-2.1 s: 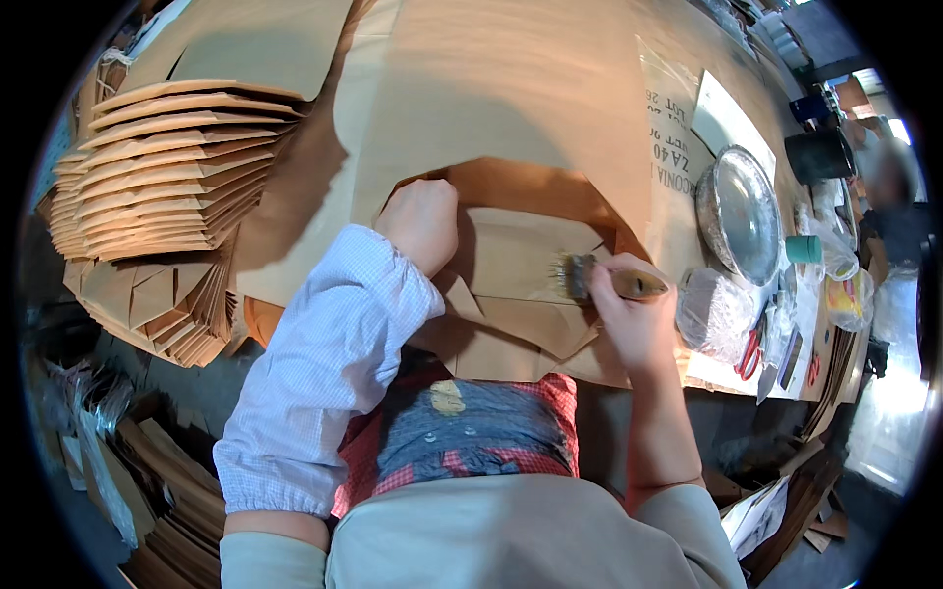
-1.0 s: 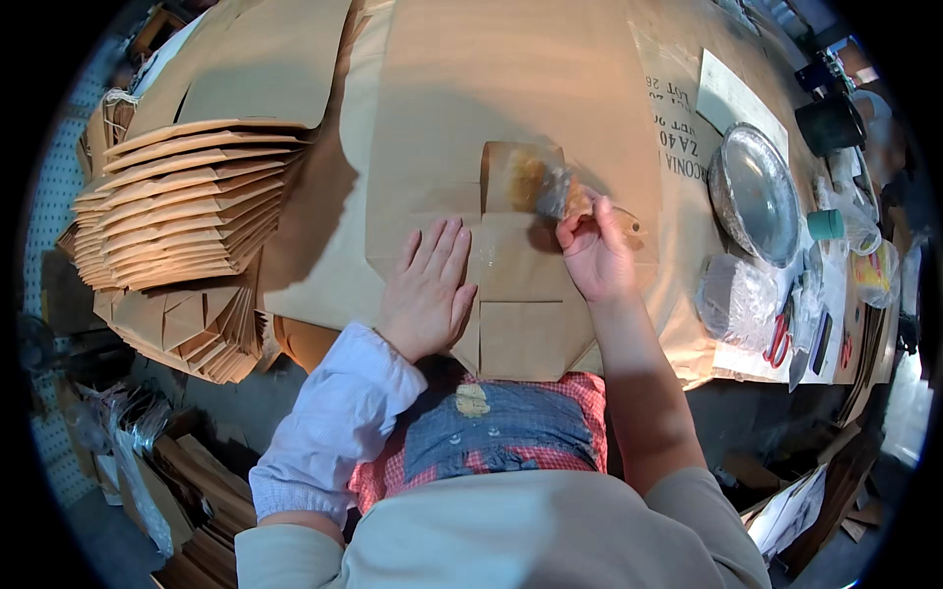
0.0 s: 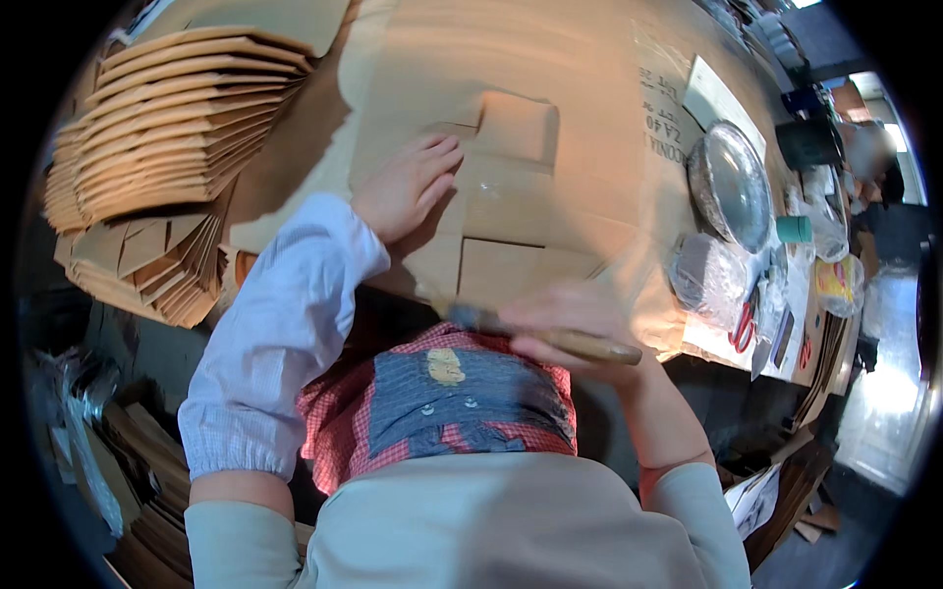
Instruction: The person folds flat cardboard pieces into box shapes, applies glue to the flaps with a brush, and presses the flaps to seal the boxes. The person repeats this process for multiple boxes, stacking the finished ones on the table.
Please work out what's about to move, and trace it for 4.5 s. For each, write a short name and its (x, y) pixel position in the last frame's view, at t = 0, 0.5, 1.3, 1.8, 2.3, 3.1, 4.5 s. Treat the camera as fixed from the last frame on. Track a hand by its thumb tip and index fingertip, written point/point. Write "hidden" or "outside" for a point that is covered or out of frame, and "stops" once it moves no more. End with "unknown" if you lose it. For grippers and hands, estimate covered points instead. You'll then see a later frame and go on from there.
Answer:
wooden-handled glue brush: (523, 330) (534, 364) (605, 125) (503, 113) (735, 263) (726, 270) (726, 270)
brown kraft paper bag: (501, 133) (500, 140) (525, 93) (500, 81) (566, 87) (522, 109) (512, 123)
left hand: (448, 186)/(462, 152) (452, 182)/(467, 157) (443, 190)/(468, 161) (451, 193)/(440, 173) (437, 190)/(435, 167) (405, 193)/(427, 161) (447, 171)/(419, 170)
right hand: (513, 341)/(508, 320) (546, 392)/(542, 368) (593, 123)/(597, 131) (496, 105)/(505, 109) (734, 279)/(740, 256) (593, 242)/(577, 210) (550, 194)/(575, 212)

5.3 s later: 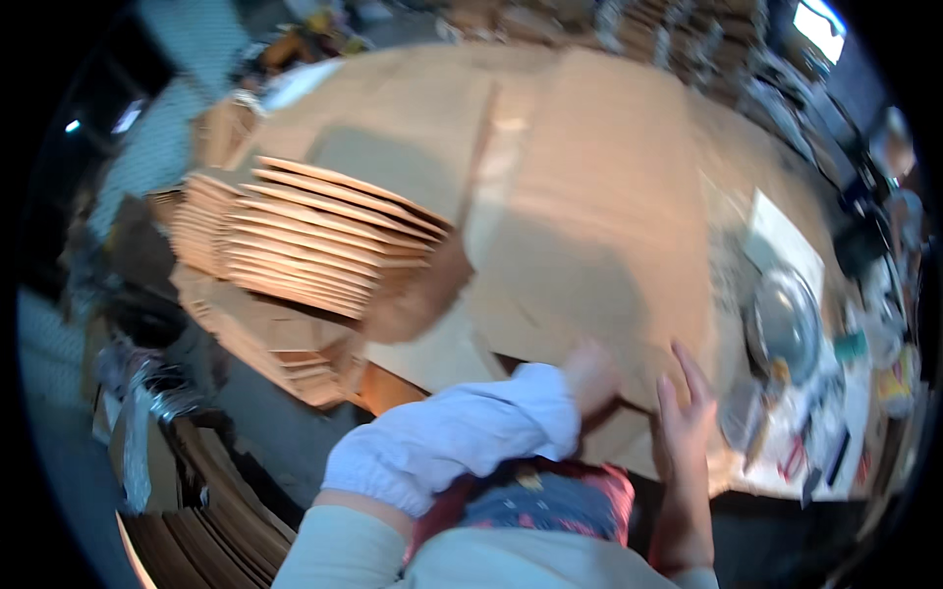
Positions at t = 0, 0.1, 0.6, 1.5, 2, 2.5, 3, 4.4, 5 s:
brown kraft paper bag: (589, 243) (561, 203) (359, 136) (375, 134) stops
brown kraft paper bag: hidden (591, 424) (574, 233) (581, 275) (594, 281) (587, 277) (597, 286) (583, 287) (586, 269)
left hand: (592, 394)/(591, 384) (555, 328)/(552, 324) (312, 194)/(329, 188) (501, 326)/(501, 316) (540, 397)/(555, 340) (506, 342)/(521, 305) (518, 330)/(538, 319) (535, 383)/(551, 373) (509, 359)/(523, 344)
right hand: (658, 391)/(673, 359) (629, 398)/(635, 368) (586, 414)/(587, 397) (651, 355)/(659, 343) (582, 399)/(586, 347) (635, 360)/(638, 337) (585, 365)/(589, 351) (635, 395)/(628, 361) (636, 377)/(645, 380)

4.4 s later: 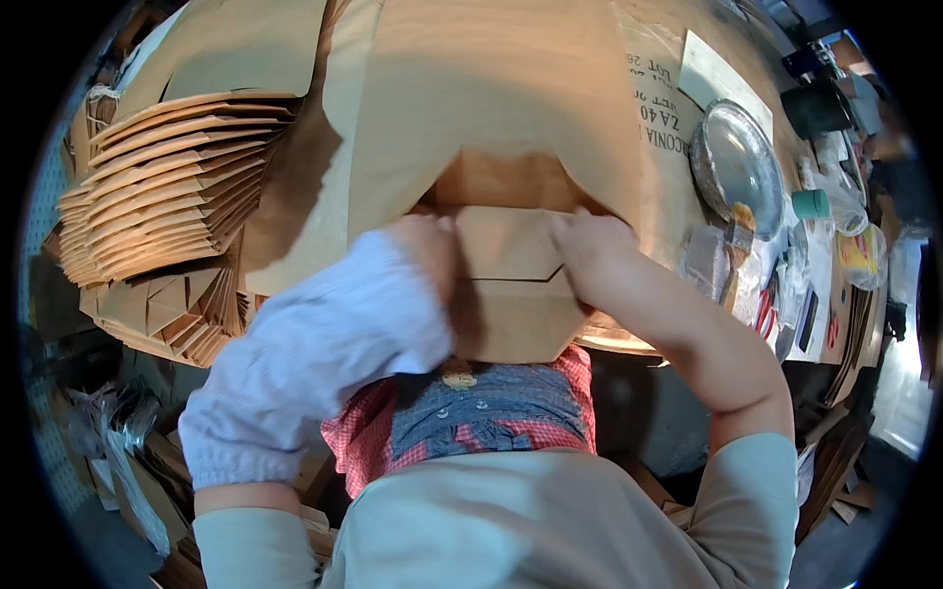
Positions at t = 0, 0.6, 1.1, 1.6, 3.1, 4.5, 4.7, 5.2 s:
wooden-handled glue brush: (735, 253) (735, 253) (738, 266) (783, 215) (621, 245) (611, 238) (665, 152) (554, 148)
brown kraft paper bag: (494, 140) (493, 119) (513, 103) (514, 93) (489, 125) (495, 128) (497, 124) (486, 142)
left hand: (454, 263)/(472, 246) (419, 240)/(433, 220) (439, 268)/(431, 216) (402, 296)/(414, 217) (439, 275)/(440, 197) (439, 199)/(437, 196) (443, 201)/(447, 202) (422, 205)/(410, 159)
right hand: (580, 260)/(566, 221) (577, 238)/(590, 241) (732, 302)/(727, 271) (781, 205)/(777, 206) (619, 236)/(617, 233) (603, 221)/(604, 229) (677, 179)/(657, 154) (602, 159)/(570, 142)

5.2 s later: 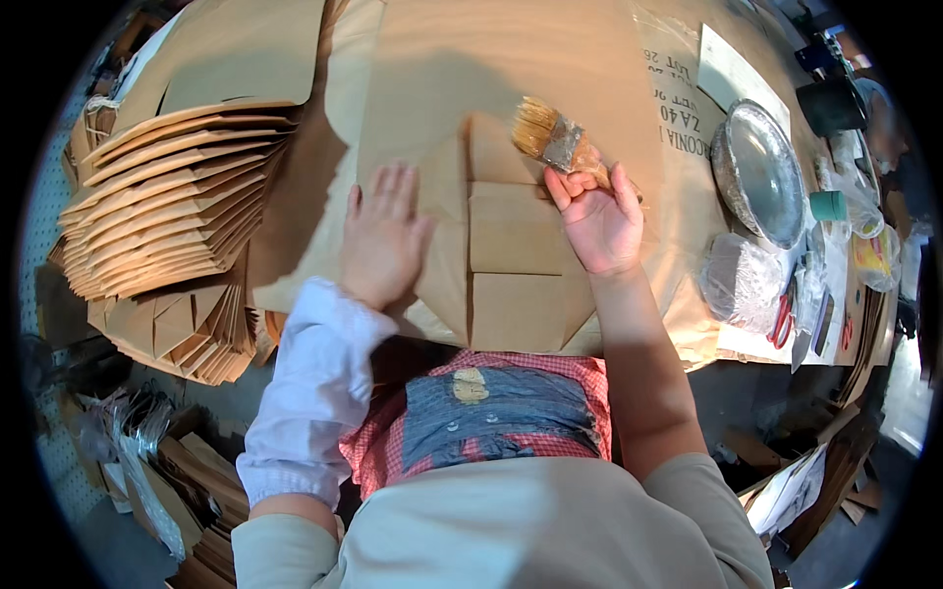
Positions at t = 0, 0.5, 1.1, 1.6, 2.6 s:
wooden-handled glue brush: (575, 153) (547, 177) (556, 367) (523, 353) (620, 128)
brown kraft paper bag: (504, 147) (510, 136) (510, 142) (505, 149) (517, 110)
left hand: (438, 214)/(424, 165) (463, 236)/(463, 174) (462, 226)/(461, 170) (461, 203)/(465, 178) (446, 208)/(473, 173)
right hand: (625, 165)/(591, 147) (580, 183)/(556, 171) (563, 387)/(551, 370) (535, 372)/(516, 355) (605, 127)/(607, 130)

